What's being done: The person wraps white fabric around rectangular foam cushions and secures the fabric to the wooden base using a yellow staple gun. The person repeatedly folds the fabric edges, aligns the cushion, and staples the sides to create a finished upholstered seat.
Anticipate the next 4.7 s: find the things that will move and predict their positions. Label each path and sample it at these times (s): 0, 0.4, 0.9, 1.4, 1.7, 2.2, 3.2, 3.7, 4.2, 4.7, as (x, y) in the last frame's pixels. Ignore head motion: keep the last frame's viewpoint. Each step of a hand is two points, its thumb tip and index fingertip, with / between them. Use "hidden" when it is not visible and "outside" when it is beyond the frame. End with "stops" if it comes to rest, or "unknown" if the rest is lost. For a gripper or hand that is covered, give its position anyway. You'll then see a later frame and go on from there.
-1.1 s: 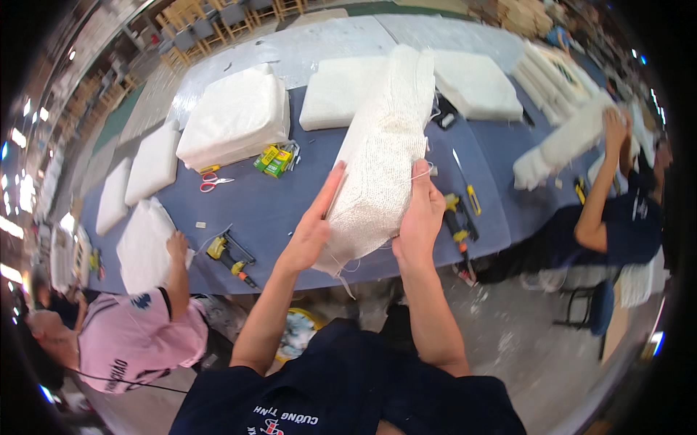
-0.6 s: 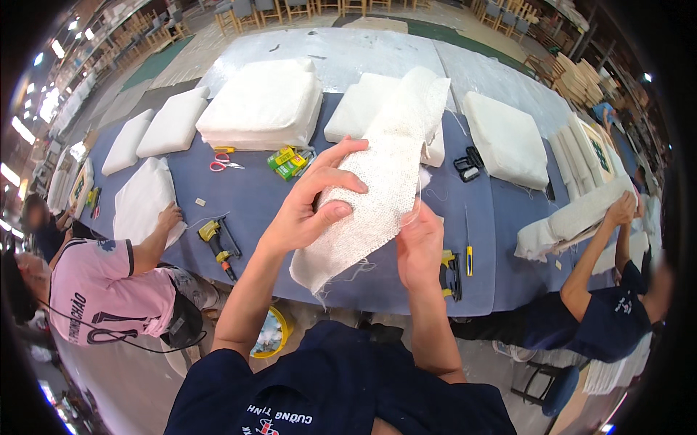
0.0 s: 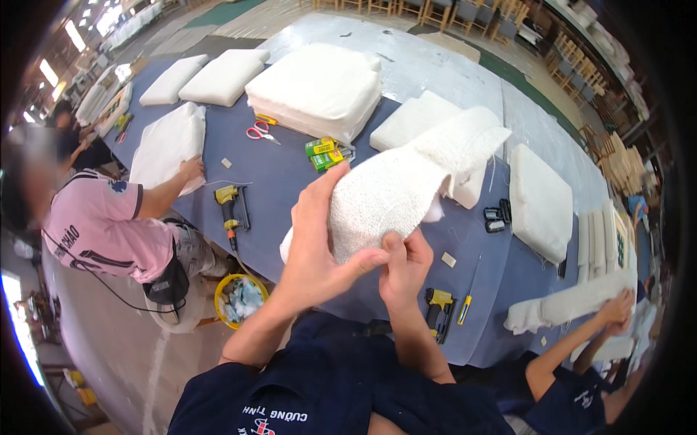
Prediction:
white fabric-covered seat cushion with wooden base: (394, 190) (406, 178) (414, 179) (408, 205) (407, 203) (418, 149) (431, 142) (370, 186) (340, 216) (379, 208)
yellow staple gun: (438, 311) (438, 311) (438, 311) (438, 311) (438, 311) (438, 311) (427, 186) (443, 291) (447, 295) (450, 299)
small wooden block: (449, 259) (479, 226) (495, 208) (435, 233) (436, 234) (462, 259) stops
left hand: (369, 230)/(343, 168) (402, 236)/(356, 147) (409, 229)/(384, 143) (414, 260)/(381, 165) (420, 267)/(392, 176) (406, 116)/(413, 88) (363, 134)/(402, 97) (257, 239)/(270, 173) (312, 257)/(307, 203) (318, 263)/(297, 198)
right hand: (393, 237)/(381, 219) (442, 253)/(448, 245) (493, 219)/(487, 220) (438, 250)/(436, 204) (436, 251)/(436, 199) (444, 271)/(459, 265) (386, 209)/(404, 175) (428, 289)/(445, 283) (441, 181)/(429, 171) (349, 233)/(332, 216)

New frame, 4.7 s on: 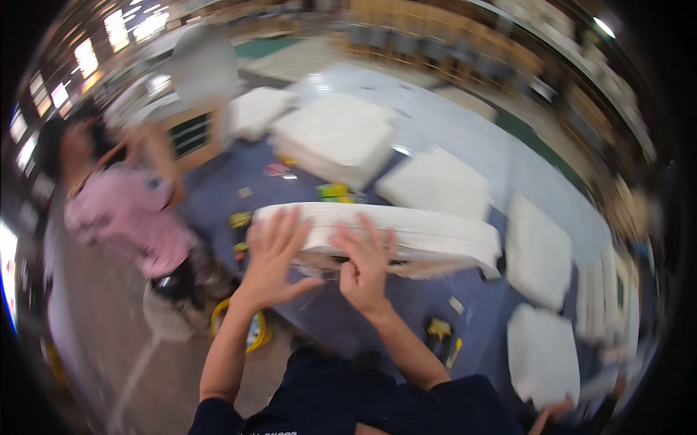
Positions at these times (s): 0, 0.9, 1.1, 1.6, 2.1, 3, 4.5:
white fabric-covered seat cushion with wooden base: (376, 239) (419, 259) (423, 233) (424, 217) (380, 205) (337, 204) (399, 230)
yellow staple gun: (438, 337) (438, 337) (438, 337) (438, 337) (438, 337) (428, 324) (493, 254)
left hand: (318, 282)/(308, 223) (453, 275)/(481, 244) (438, 252)/(475, 238) (461, 233)/(490, 228) (497, 216)/(497, 196) (479, 212)/(486, 196) (467, 217)/(494, 200)
right hand: (348, 258)/(336, 241) (478, 277)/(464, 277) (464, 272)/(449, 274) (470, 246)/(454, 252) (492, 209)/(480, 221) (428, 333)/(432, 327) (469, 249)/(471, 244)

